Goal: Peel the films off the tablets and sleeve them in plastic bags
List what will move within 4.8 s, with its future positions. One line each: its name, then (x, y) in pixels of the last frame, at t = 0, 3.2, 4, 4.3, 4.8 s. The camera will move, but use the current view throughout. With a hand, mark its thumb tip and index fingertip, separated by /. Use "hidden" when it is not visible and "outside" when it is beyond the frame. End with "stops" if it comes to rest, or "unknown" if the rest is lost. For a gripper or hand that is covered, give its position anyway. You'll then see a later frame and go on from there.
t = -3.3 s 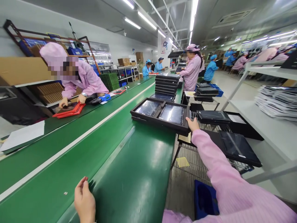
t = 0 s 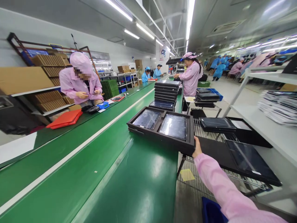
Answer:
black foam tray: (161, 124) outside outside outside outside
black tablet: (147, 119) outside outside outside outside
black tablet: (174, 126) (118, 192) (112, 215) outside outside
clear protective film: (147, 119) outside outside outside outside
clear protective film: (174, 126) (118, 192) (112, 215) outside outside
right hand: (192, 134)/(186, 136) (142, 171)/(145, 170) (137, 195)/(143, 195) unknown

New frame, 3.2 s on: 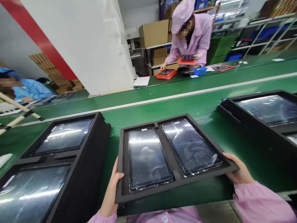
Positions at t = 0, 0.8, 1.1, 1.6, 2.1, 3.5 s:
black foam tray: (168, 155) (158, 161) (157, 155) (154, 152) (153, 154) (153, 154)
black tablet: (147, 157) (135, 163) (136, 160) (136, 158) (132, 157) (132, 157)
black tablet: (189, 146) (182, 153) (176, 147) (173, 146) (174, 150) (174, 150)
clear protective film: (147, 157) (135, 163) (137, 160) (138, 159) (134, 158) (124, 154)
clear protective film: (189, 146) (182, 153) (176, 147) (173, 146) (174, 150) (174, 150)
left hand: (123, 170)/(117, 157) (111, 178)/(109, 166) (111, 170)/(111, 166) (115, 187)/(107, 165) (116, 192)/(122, 174) (110, 185)/(98, 168)
right hand: (220, 156)/(223, 158) (208, 163)/(211, 168) unknown

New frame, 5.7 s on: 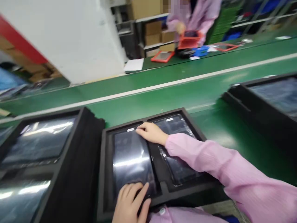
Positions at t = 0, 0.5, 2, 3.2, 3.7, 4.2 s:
clear protective film: (132, 161) (132, 158) (143, 151) (131, 153) stops
left hand: (146, 200)/(151, 185) (154, 197)/(157, 184) (143, 190)/(147, 176) unknown
right hand: (136, 129)/(137, 133) (133, 131)/(136, 130) (139, 129)/(141, 130) (157, 103)/(157, 95) (209, 130)/(205, 124) (218, 139)/(214, 131)

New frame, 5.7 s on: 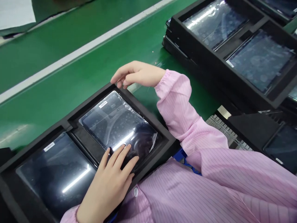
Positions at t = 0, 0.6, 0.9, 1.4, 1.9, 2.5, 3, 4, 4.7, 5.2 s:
clear protective film: (118, 127) (118, 127) (116, 128) (103, 134) (100, 138) (97, 138) (111, 134) (144, 125) (154, 130) (137, 139)
left hand: (131, 166)/(137, 159) (133, 167)/(133, 170) (115, 167)/(111, 169) (113, 173)/(112, 183) (112, 176)/(112, 184) (113, 179)/(114, 186) (120, 175)/(123, 170) (141, 179)/(146, 160) (134, 170)/(143, 160) unknown
right hand: (124, 83)/(111, 83) (137, 68)/(115, 59) (139, 66)/(117, 55) (134, 91)/(120, 94) (124, 101)/(110, 97) (119, 95)/(105, 87) (109, 89)/(106, 91) (109, 84)/(120, 84) (128, 90)/(152, 98) (135, 122)/(134, 132)

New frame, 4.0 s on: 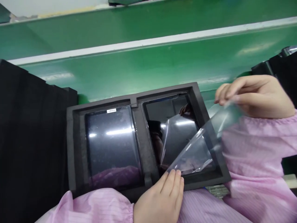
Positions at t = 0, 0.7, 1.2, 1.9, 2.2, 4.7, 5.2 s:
black tablet: (113, 149) (113, 149) (113, 149) (113, 149) (113, 149) (76, 148) (91, 162)
black tablet: (176, 133) (176, 133) (176, 133) (176, 133) (173, 142) (83, 146) (86, 156)
clear protective film: (202, 146) (218, 160) (183, 153) (170, 142) (169, 140) (99, 134) (92, 145)
left hand: (180, 198)/(184, 179) (180, 186)/(184, 178) unknown
right hand: (225, 98)/(225, 101) (270, 122)/(269, 138) (230, 149)/(226, 161) (233, 91)/(233, 72) (197, 159)/(190, 142) (37, 180)/(52, 142) unknown

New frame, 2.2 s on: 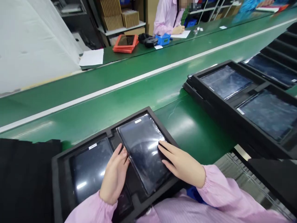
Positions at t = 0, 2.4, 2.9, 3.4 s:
black tablet: (93, 173) (75, 164) (84, 167) (109, 161)
black tablet: (145, 152) (67, 175) (71, 178) (100, 165)
clear protective film: (145, 152) (79, 165) (74, 174) (102, 163)
left hand: (129, 152)/(127, 143) (5, 171)/(43, 153) unknown
right hand: (165, 158)/(157, 147) (41, 196)/(47, 175) (16, 162)/(32, 117) (53, 140)/(53, 111)

